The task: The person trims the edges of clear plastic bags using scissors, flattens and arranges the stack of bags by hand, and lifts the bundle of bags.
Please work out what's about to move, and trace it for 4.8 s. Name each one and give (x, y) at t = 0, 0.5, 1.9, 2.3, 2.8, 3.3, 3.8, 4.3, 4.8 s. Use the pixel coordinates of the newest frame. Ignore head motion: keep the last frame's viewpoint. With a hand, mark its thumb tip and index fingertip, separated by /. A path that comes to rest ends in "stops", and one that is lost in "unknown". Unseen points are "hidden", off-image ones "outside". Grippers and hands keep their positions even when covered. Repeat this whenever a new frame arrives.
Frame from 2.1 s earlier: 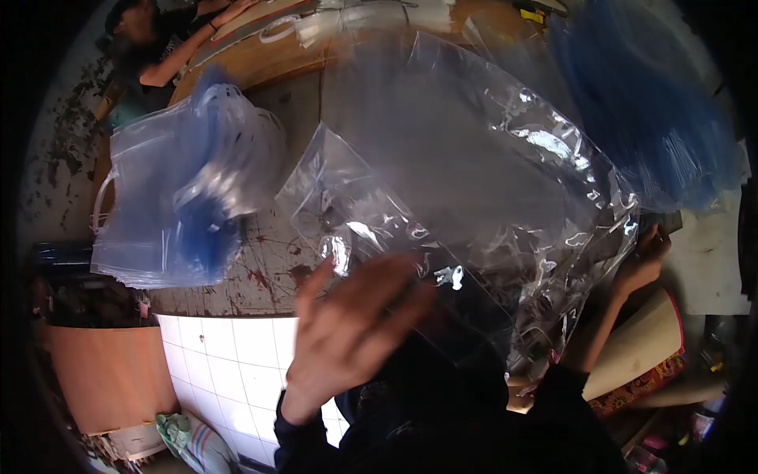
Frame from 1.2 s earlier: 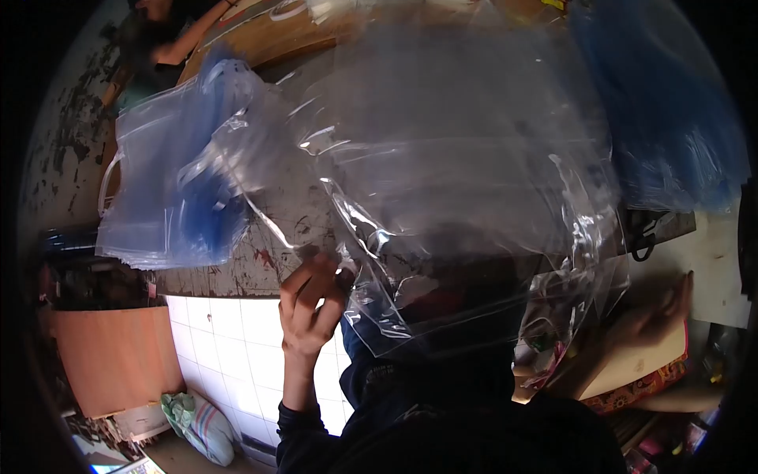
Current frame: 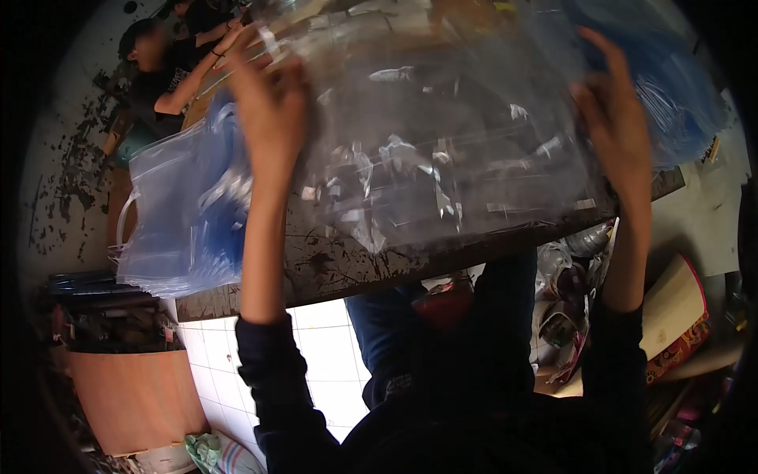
single clear plastic bag: (432, 130) (448, 133) (439, 126) (439, 127) hidden hidden hidden hidden hidden
stack of clear plastic bags: (444, 148) (444, 148) (439, 114) (436, 115) (432, 85) (427, 104) stops
left hand: (303, 64)/(263, 41) (377, 20)/outside (398, 81)/(376, 52) unknown
right hand: (580, 90)/(580, 47) (463, 53)/(466, 47) (470, 78)/(482, 52) (472, 82)/(485, 52) (486, 108)/(490, 72) (489, 146)/(491, 103) (417, 255)/(396, 185) (439, 169)/(406, 133) (494, 75)/(468, 47)

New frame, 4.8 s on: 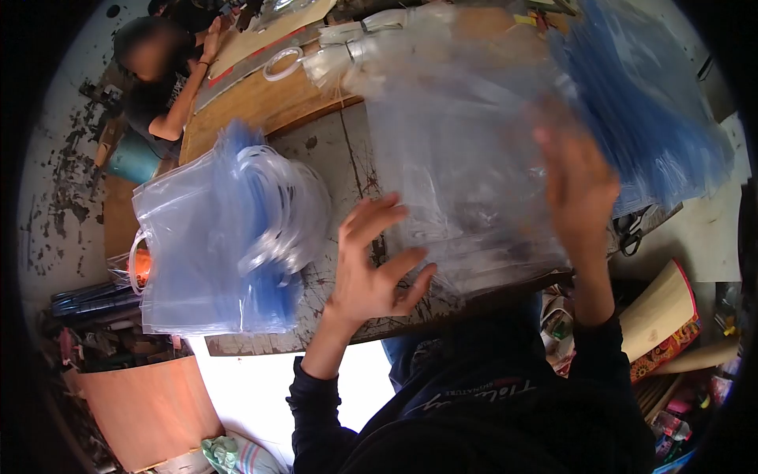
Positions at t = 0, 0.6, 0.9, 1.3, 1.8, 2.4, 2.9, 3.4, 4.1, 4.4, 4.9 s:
stack of clear plastic bags: (474, 166) (478, 174) (485, 177) (485, 176) (488, 176) (489, 173) (488, 167) (490, 172) (481, 188) stops
left hand: (433, 263)/(407, 241) (421, 252)/(409, 222) (402, 288)/(400, 261) (403, 244)/(373, 232) (432, 258)/(427, 241) (419, 283)/(414, 267) (435, 252)/(420, 238) (428, 274)/(431, 260) (355, 223)/(366, 205) (428, 198)/(381, 179) (409, 193)/(413, 186)
right hand: (546, 153)/(528, 123) (507, 234)/(511, 214) (518, 244)/(524, 221) (522, 225)/(525, 201) (513, 242)/(518, 215) (524, 247)/(521, 233) (520, 240)/(518, 217) (519, 246)/(519, 221) (491, 306)/(467, 284) (556, 203)/(587, 161) (561, 214)/(590, 179)

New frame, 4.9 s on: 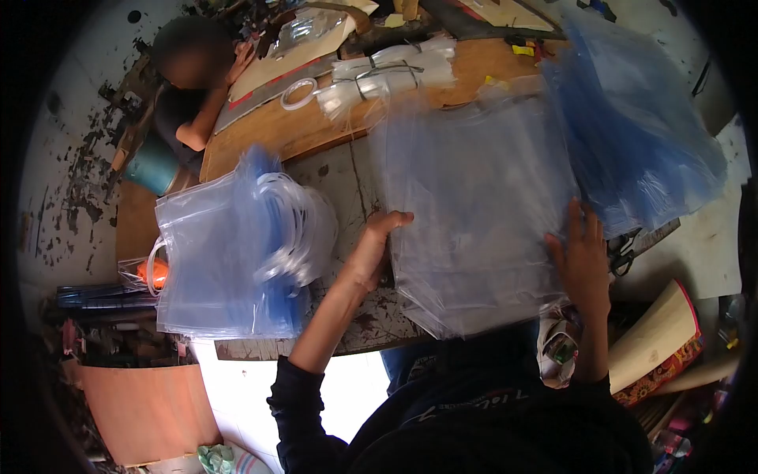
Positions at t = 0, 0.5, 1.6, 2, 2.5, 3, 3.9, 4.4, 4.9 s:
stack of clear plastic bags: (476, 211) (484, 227) (453, 235) (450, 234) (459, 238) (443, 165) (486, 170) (476, 219) (450, 233)
left hand: (406, 220)/(412, 214) (391, 227)/(369, 200) (391, 294)/(368, 258) (376, 252)/(363, 239) (396, 231)/(390, 224) (365, 192)/(327, 160) (353, 246)/(332, 220) (393, 316)/(404, 289) (312, 306)/(336, 276)
right hand: (548, 238)/(577, 204) (473, 322)/(466, 295) (552, 334)/(555, 316) (496, 194)/(523, 167) (513, 196)/(536, 157) (554, 131)/(552, 103) (592, 168)/(593, 124) (422, 78)/(419, 36) (575, 236)/(584, 206)

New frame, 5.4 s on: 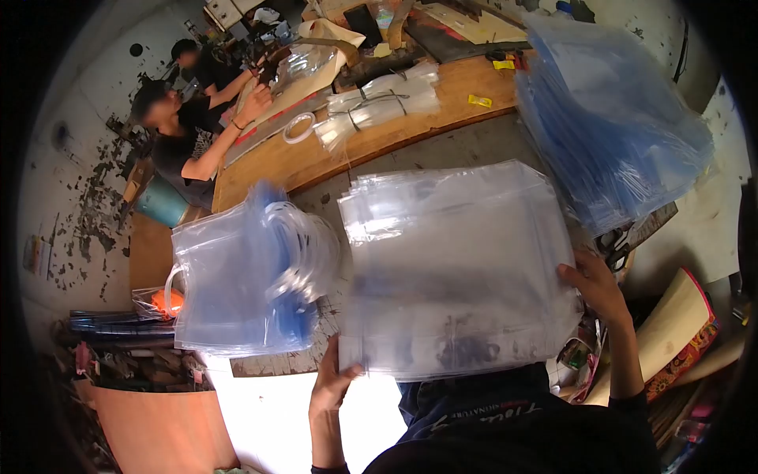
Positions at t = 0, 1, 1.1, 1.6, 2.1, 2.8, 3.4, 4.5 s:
stack of clear plastic bags: (456, 270) (454, 131) (453, 157) (468, 176) (445, 224) (442, 226) (402, 93) (437, 209)
left hand: (363, 366)/(348, 329) (352, 238)/(305, 212) (351, 240)/(318, 211) (361, 51)/(335, 59) (381, 128)/(351, 116) (364, 187)/(355, 191) (283, 115)/(260, 93) (337, 168)/(303, 138)
right hand: (560, 272)/(563, 255) (583, 208)/(603, 174) (571, 222)/(577, 197) (527, 290)/(540, 255) (529, 328)/(517, 312) (469, 150)/(484, 153) (534, 57)/(536, 26) (492, 164)/(493, 161)

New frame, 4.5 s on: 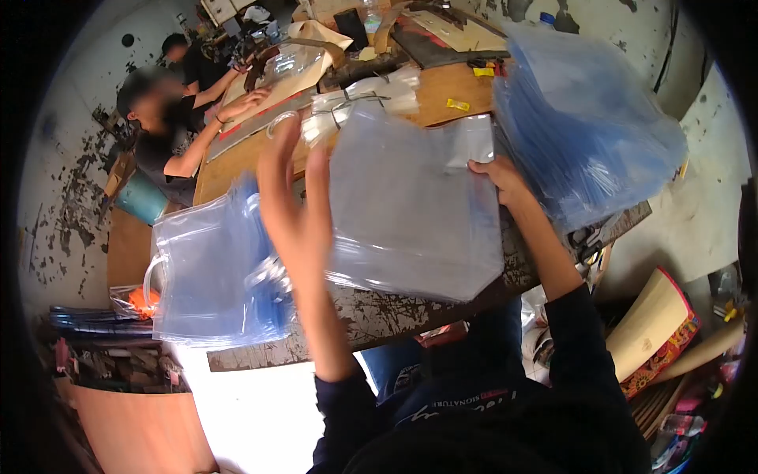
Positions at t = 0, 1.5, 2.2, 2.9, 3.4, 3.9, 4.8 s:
stack of clear plastic bags: (412, 207) (608, 95) (606, 90) (593, 91) stops
left hand: (321, 152)/(291, 125) (549, 37)/(545, 50) (580, 61)/(529, 63) (381, 347)/(365, 310) (370, 331)/(355, 310) (334, 350)/(345, 317) (471, 183)/(460, 144)
right hand: (466, 164)/(468, 162) (673, 129)/(671, 125) (698, 161)/(687, 151) (475, 281)/(495, 234) (475, 246)/(489, 205) (482, 240)/(491, 204) (489, 239)/(500, 207)

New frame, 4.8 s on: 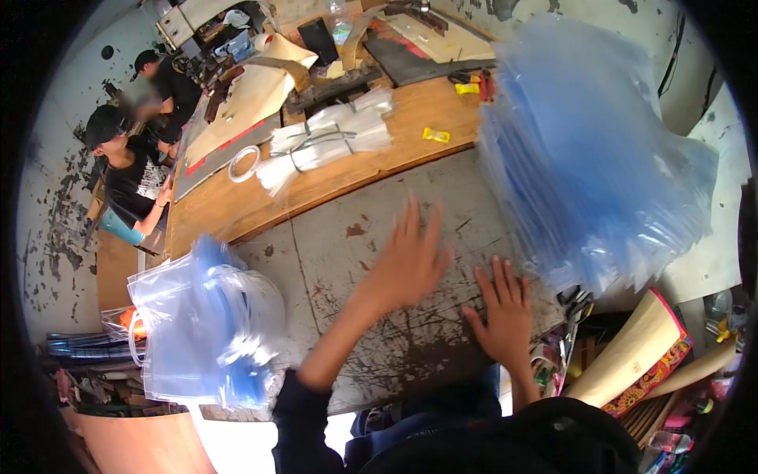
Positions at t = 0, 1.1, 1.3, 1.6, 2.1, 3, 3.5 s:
red-handled pliers: (486, 87) (465, 80) (462, 80) (460, 72) (403, 58) (412, 53) (412, 53)
small yellow tool: (467, 89) hidden hidden hidden hidden (417, 73) (418, 70)
left hand: (447, 251)/(436, 203) (466, 107)/(470, 86) (473, 104)/(468, 84) (467, 101)/(468, 80) (422, 69)/(411, 58) (411, 84)/(416, 76) (396, 156)/(394, 140)

